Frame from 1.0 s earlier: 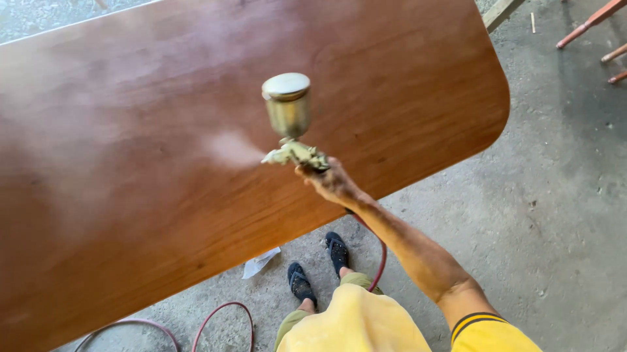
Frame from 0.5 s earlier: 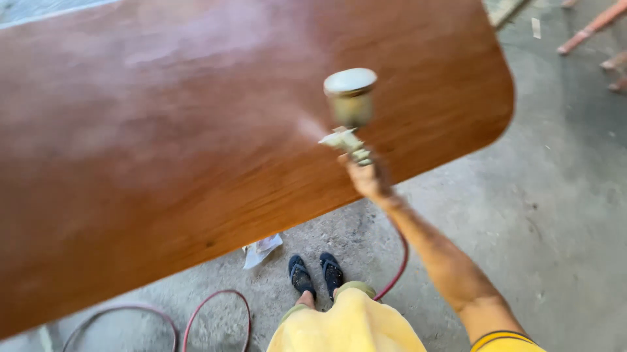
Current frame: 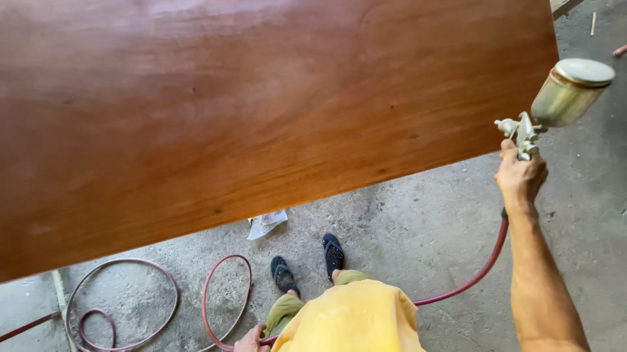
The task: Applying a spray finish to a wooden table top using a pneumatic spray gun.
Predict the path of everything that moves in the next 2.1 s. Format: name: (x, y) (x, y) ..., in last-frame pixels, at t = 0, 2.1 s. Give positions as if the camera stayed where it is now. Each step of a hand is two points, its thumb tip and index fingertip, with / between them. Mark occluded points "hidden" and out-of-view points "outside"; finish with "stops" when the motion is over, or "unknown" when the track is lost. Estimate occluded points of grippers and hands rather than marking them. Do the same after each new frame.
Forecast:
metal spray gun with cup: (534, 124) (489, 206)
red air hose: (468, 285) (414, 330)
left hand: (267, 345)/(266, 322) outside
right hand: (505, 141)/(505, 153) (456, 215)/(455, 226)

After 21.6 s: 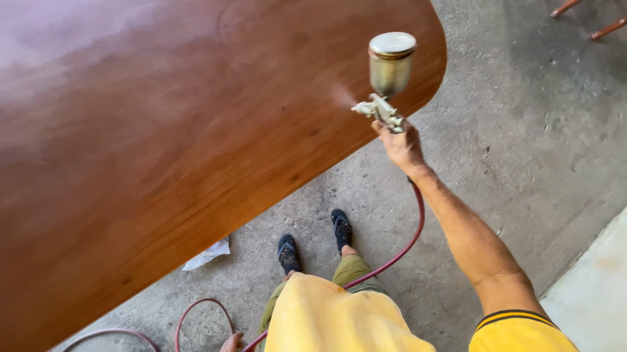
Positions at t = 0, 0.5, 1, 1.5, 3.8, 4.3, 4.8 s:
metal spray gun with cup: (385, 96) (489, 55) (520, 58) (422, 146) outside outside outside
red air hose: (404, 251) (452, 231) (473, 230) (449, 258) hidden (467, 140) (402, 223)
left hand: (256, 335)/(243, 327) (298, 319)/(286, 301) (312, 314)/(300, 293) (318, 317)/(304, 299) unknown
right hand: (376, 123)/(377, 119) (473, 76)/(474, 85) (507, 78)/(504, 88) (444, 169)/(442, 165) outside outside (400, 2)/outside

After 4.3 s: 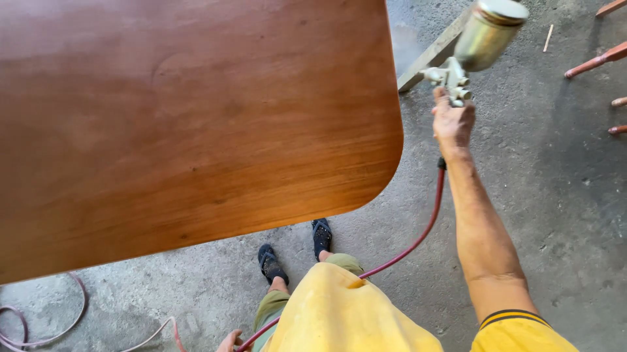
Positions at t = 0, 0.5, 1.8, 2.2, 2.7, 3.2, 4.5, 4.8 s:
metal spray gun with cup: (459, 66) (370, 52) (257, 303) (158, 298) (99, 228) (58, 217) (26, 185) (109, 178)
red air hose: (412, 247) (280, 319) (272, 337) (237, 327) (233, 311) (203, 319) (183, 306) (191, 311)
left hand: (251, 337)/(239, 326) (259, 344)/(249, 335) outside outside outside outside outside outside/(29, 349)
right hand: (435, 87)/(437, 97) (384, 90)/(383, 70) (247, 315)/(252, 309) (148, 310)/(165, 301) (94, 244)/(111, 247) (55, 234)/(75, 238) (20, 198)/(45, 204) (100, 188)/(120, 198)

